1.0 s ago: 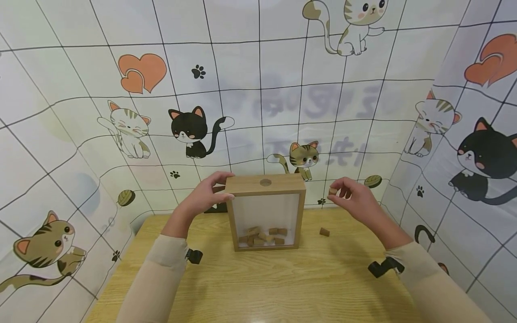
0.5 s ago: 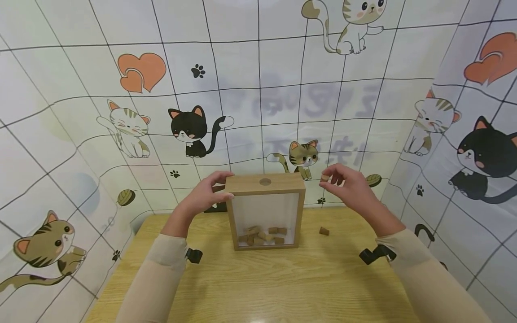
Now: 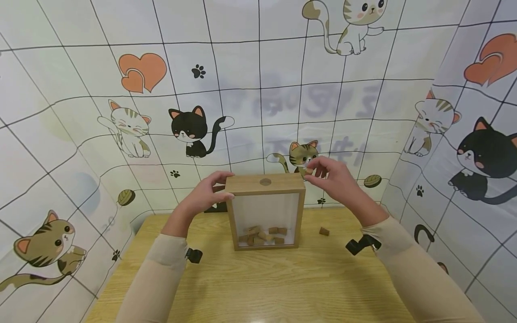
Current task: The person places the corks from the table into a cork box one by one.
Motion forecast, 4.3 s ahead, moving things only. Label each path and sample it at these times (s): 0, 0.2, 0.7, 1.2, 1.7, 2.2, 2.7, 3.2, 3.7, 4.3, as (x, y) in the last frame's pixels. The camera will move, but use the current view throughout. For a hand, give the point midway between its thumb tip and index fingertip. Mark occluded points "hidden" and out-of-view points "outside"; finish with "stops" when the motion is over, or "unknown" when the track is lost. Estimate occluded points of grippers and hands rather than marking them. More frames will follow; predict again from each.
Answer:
small brown cork: (307, 171) (299, 170) (279, 171) (268, 173) (266, 176) (267, 197) hidden hidden hidden hidden
right hand: (309, 174) (299, 173) (280, 174) (270, 175) (267, 180) (267, 179) (280, 178) (314, 182) (326, 206) (328, 223)

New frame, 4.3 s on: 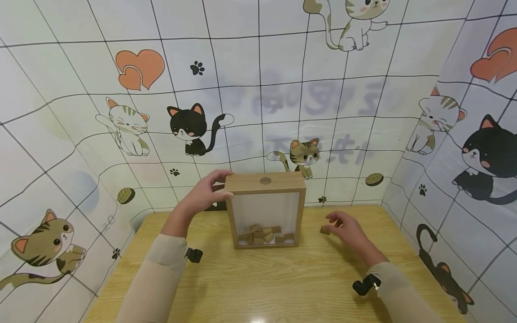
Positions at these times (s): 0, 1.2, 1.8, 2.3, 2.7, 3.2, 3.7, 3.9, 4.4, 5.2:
small brown cork: (325, 230) (326, 230) (327, 224) (327, 215) (328, 205) (329, 201) (329, 192) (326, 188) (322, 181) (289, 171)
right hand: (329, 222) (327, 231) (327, 224) (327, 216) (328, 207) (329, 202) (328, 192) (327, 188) (323, 181) (292, 172)

